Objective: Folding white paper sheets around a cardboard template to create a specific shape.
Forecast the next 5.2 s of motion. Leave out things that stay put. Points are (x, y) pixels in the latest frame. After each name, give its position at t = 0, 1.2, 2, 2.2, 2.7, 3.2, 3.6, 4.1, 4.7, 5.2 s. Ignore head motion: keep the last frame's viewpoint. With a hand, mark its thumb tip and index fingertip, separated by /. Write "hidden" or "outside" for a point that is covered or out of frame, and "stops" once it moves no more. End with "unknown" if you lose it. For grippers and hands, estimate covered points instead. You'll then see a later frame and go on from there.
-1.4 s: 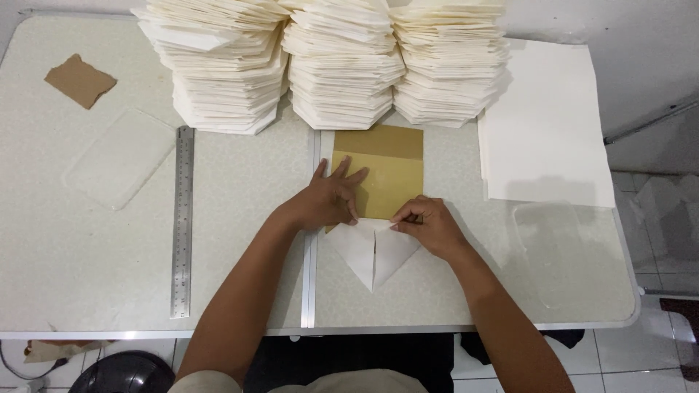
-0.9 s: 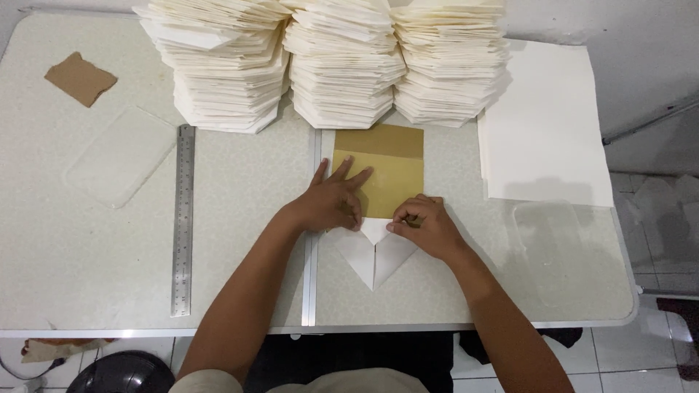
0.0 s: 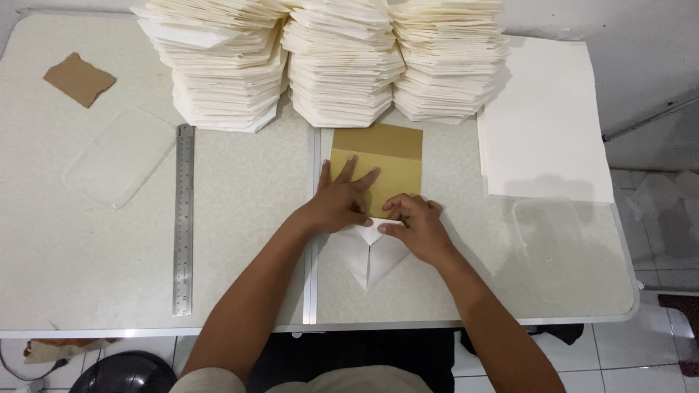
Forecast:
white folded paper bag: (370, 247) (377, 242) (382, 245) (379, 245) (377, 238) (380, 240) (386, 240) (387, 237) (385, 234) (384, 232)
left hand: (374, 227)/(368, 217) (357, 241)/(371, 221) (363, 245)/(379, 232) (361, 254)/(376, 240) (365, 260)/(373, 252) (364, 269)/(378, 251) (366, 268)/(379, 250) (367, 264)/(380, 246) (372, 258)/(381, 244) (375, 244)/(374, 237)
right hand: (382, 226)/(385, 212) (387, 243)/(377, 227) (384, 253)/(376, 244) (383, 263)/(372, 249) (385, 263)/(379, 255) (383, 273)/(379, 267) (380, 288)/(386, 285) (367, 284)/(367, 279) (381, 266)/(387, 262) (386, 245)/(394, 245)

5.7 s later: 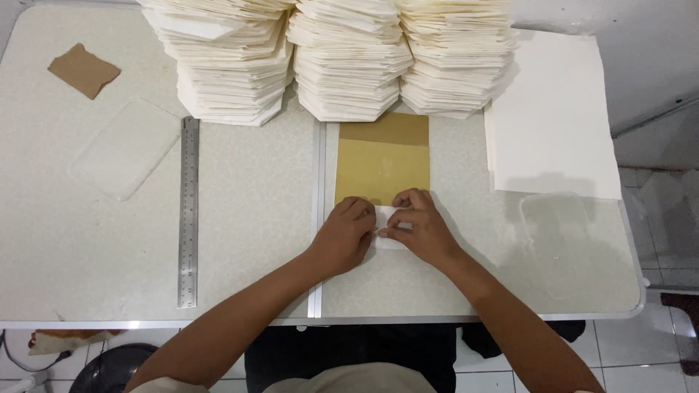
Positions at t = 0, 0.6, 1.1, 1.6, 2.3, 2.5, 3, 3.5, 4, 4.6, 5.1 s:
yellow-brown cardboard template: (383, 169) (383, 171) (387, 175) (388, 175) (387, 177) (388, 177) (386, 178) (403, 185) (421, 162) (415, 161) (425, 156)
white folded paper bag: (383, 226) (386, 227) (384, 229) (384, 230) (385, 237) (386, 240) (388, 241) (387, 246) (355, 196) (337, 169) (292, 140)
left hand: (372, 232)/(371, 233) (373, 225)/(371, 210) (369, 248)/(370, 213) (365, 240)/(362, 216) (367, 240)/(367, 232) (370, 252)/(365, 244) (377, 250)/(370, 241) (369, 247)/(388, 213) (353, 199)/(337, 160) (327, 168)/(328, 175) (219, 135)/(232, 137)
right hand: (384, 231)/(392, 231) (387, 226)/(398, 213) (399, 241)/(402, 217) (398, 239)/(405, 219) (401, 240)/(404, 232) (401, 253)/(407, 240) (396, 249)/(408, 251) (400, 180)/(428, 124) (454, 138)/(478, 140) (452, 140)/(467, 155) (480, 143)/(481, 167)

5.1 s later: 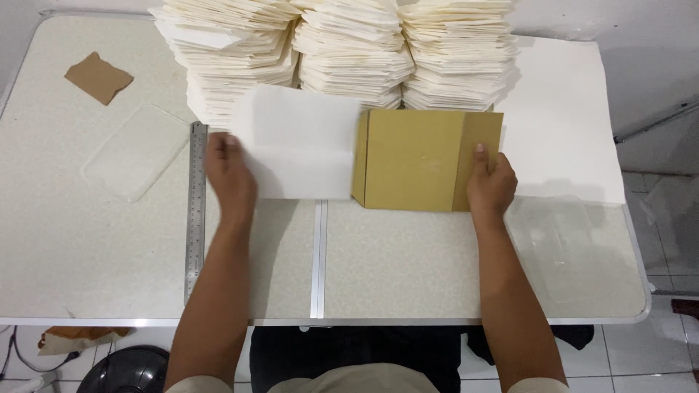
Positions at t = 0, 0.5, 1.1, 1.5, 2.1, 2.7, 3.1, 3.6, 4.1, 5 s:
yellow-brown cardboard template: (426, 159) (405, 172) (375, 227) stops
white folded paper bag: (297, 144) (374, 219) (373, 246) (373, 246) (379, 247) (378, 249) (380, 204) (369, 164) (367, 171) (368, 173)
left hand: (227, 138)/(239, 141) (318, 175)/(324, 177) (351, 187)/(345, 182) (351, 184)/(339, 172) (346, 185)/(329, 173) (363, 193)/(347, 186) (351, 187)/(364, 178) (380, 224)/(393, 215) (365, 244)/(382, 225) (367, 239)/(386, 222)
right hand: (482, 147)/(482, 171) (434, 169)/(442, 188) (360, 222)/(356, 187) (363, 222)/(375, 179) (369, 210)/(385, 177) (389, 202)/(394, 197) (412, 178)/(409, 185) (424, 189)/(398, 176) (376, 251)/(378, 207) (412, 189)/(420, 184)

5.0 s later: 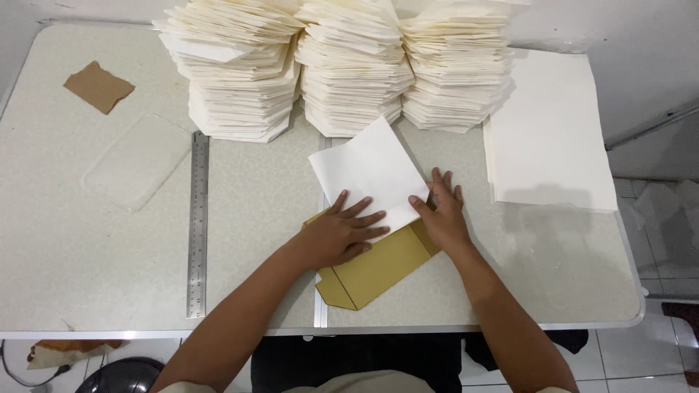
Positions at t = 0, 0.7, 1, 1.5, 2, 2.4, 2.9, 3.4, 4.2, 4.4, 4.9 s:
white folded paper bag: (369, 182) (375, 171) (377, 178) outside outside outside outside outside stops
left hand: (370, 248)/(388, 231) (353, 207)/(370, 189) (359, 209)/(369, 192) (363, 199)/(359, 167) (365, 197)/(363, 166) (366, 201)/(364, 169) stops
right hand: (413, 198)/(421, 193) (405, 218)/(428, 176) (383, 209)/(373, 198) outside outside outside outside (555, 17)/(535, 19) (440, 27)/outside (406, 33)/outside (402, 40)/(402, 26)

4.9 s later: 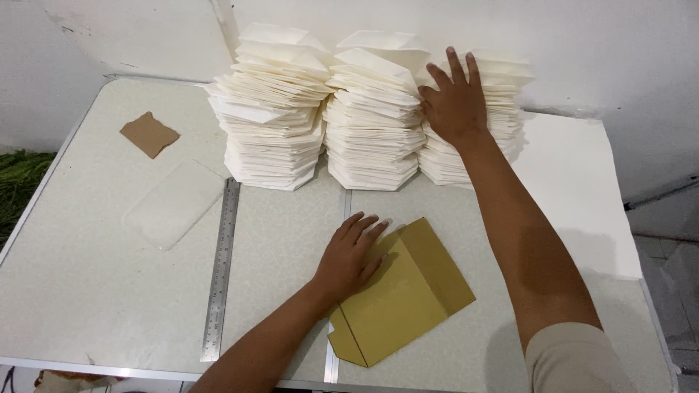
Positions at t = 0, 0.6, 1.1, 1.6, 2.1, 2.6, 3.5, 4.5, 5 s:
white folded paper bag: (486, 68) (486, 68) (480, 63) (478, 62) (472, 70) (464, 108) (479, 97) (476, 82) (476, 82)
stack of folded paper bags: (374, 118) (374, 118) (374, 118) (374, 118) (374, 118) (374, 118) (374, 118) (368, 132) (366, 135)
right hand: (422, 103)/(422, 91) (438, 82)/(441, 69) (525, 78)/(530, 65) (469, 86)/(500, 43) (458, 84)/(481, 50) (440, 132)/(444, 124) (422, 94)/(427, 93) (347, 80)/(369, 68) (347, 92)/(371, 84)

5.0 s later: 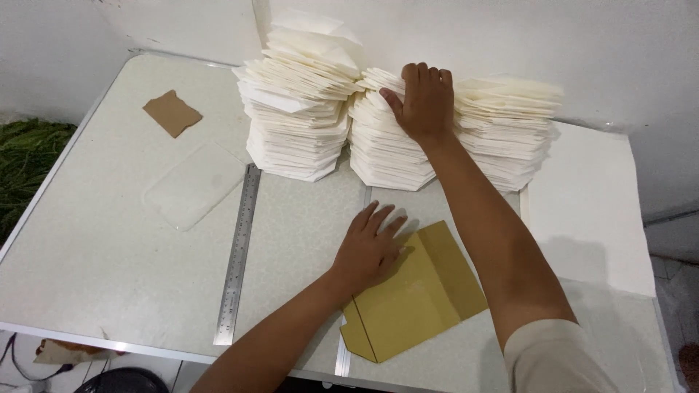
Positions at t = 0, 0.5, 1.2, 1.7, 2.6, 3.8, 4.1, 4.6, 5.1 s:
stack of folded paper bags: (393, 133) (403, 116) (403, 104) stops
stack of folded paper bags: (298, 105) (298, 105) (298, 105) (298, 105) (298, 105) (297, 101) (299, 86) (298, 83) (298, 79)
left hand: (406, 247)/(406, 219) (405, 252)/(400, 231) (400, 251)/(393, 241) (396, 252)/(392, 240) (402, 261)/(395, 230) (332, 134)/(273, 113) (325, 113)/(272, 96) (315, 119)/(267, 116) (320, 128)/(272, 119)
right hand: (382, 88)/(406, 82) (346, 167)/(381, 123) (352, 126)/(397, 78) (363, 116)/(404, 68) (607, 243)/(656, 250) (615, 246)/(641, 246) (617, 248)/(644, 247) (627, 261)/(652, 257) (643, 261)/(645, 268)

